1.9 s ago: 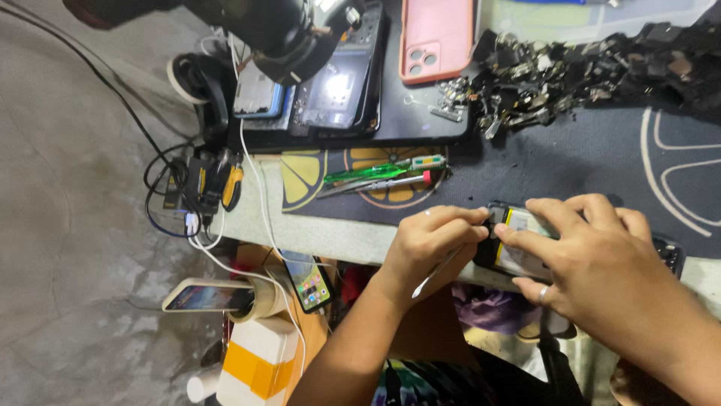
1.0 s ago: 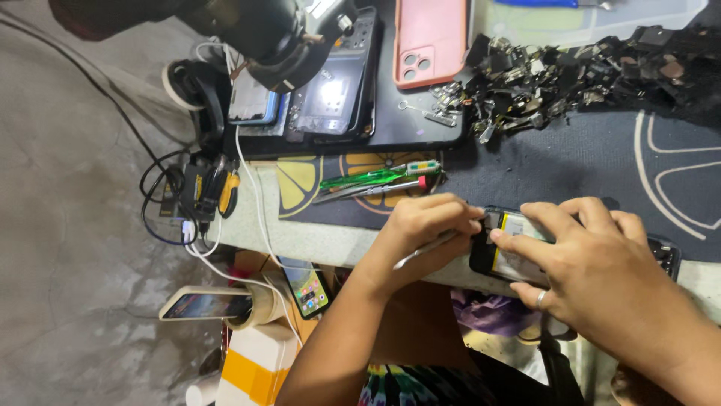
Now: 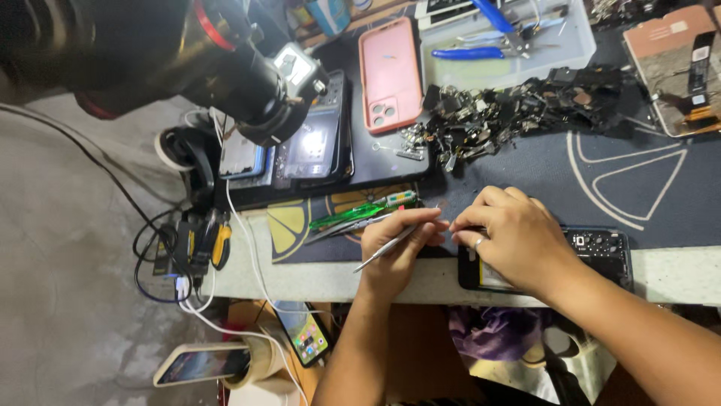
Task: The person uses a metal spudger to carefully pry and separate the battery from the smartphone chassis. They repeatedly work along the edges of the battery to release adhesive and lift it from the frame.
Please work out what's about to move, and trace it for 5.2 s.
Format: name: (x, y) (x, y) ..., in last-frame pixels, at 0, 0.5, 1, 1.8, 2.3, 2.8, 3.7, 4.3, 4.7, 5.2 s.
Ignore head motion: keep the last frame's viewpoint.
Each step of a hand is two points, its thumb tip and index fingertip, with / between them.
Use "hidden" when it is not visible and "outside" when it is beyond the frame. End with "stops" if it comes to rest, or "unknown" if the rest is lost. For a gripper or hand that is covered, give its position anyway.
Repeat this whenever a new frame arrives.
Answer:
thin metal spudger: (397, 240) (399, 235) (389, 226) (403, 227) (415, 248) (419, 252) (405, 275) (419, 306) (426, 305) (441, 306)
opened smartphone with exposed battery: (545, 257) (545, 257) (545, 257) (545, 257) (550, 256) (546, 245) (537, 250) stops
left hand: (432, 226)/(436, 212) (440, 231)/(440, 220) (419, 226)/(425, 228) (438, 227)/(435, 223) (454, 239)/(447, 232) (457, 237)/(449, 231) (440, 253)/(437, 246) (442, 273)/(437, 271) (447, 264)/(442, 265) (451, 260)/(445, 261)
right hand: (458, 240)/(460, 228) (461, 230)/(443, 201) (458, 249)/(480, 253) (532, 349)/(502, 317) (550, 297)/(529, 235) (533, 299)/(496, 243) (472, 305)/(483, 243) (472, 298)/(484, 245) stops

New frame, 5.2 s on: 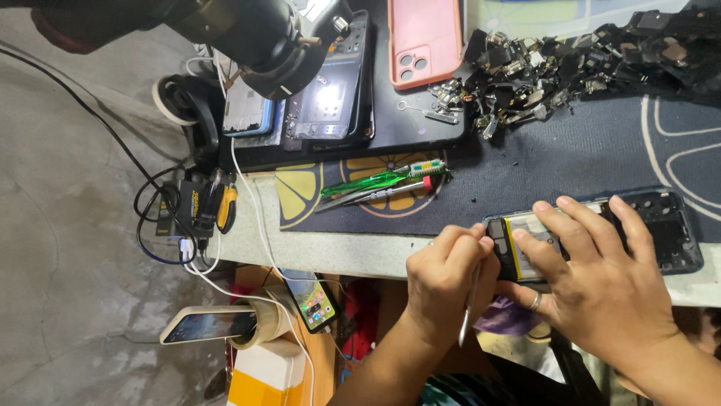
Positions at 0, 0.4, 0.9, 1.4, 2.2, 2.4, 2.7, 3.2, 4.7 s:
thin metal spudger: (472, 294) (480, 308) (490, 304) (494, 312) (502, 315) (503, 302) (497, 300) (450, 271) (425, 251)
left hand: (488, 243)/(481, 245) (494, 253)/(487, 255) (500, 255)/(497, 248) (504, 254)/(494, 270) (504, 251)/(493, 266) (502, 246)/(493, 255) (498, 245)/(490, 260) (486, 236)/(477, 240) (472, 244)/(462, 240)
right hand: (510, 286)/(521, 230) (513, 284)/(524, 233) (515, 285)/(524, 231) (520, 286)/(523, 232) (523, 290)/(521, 235) (525, 293)/(519, 236) (513, 288)/(523, 236) (505, 287)/(523, 233) (504, 287)/(529, 239)

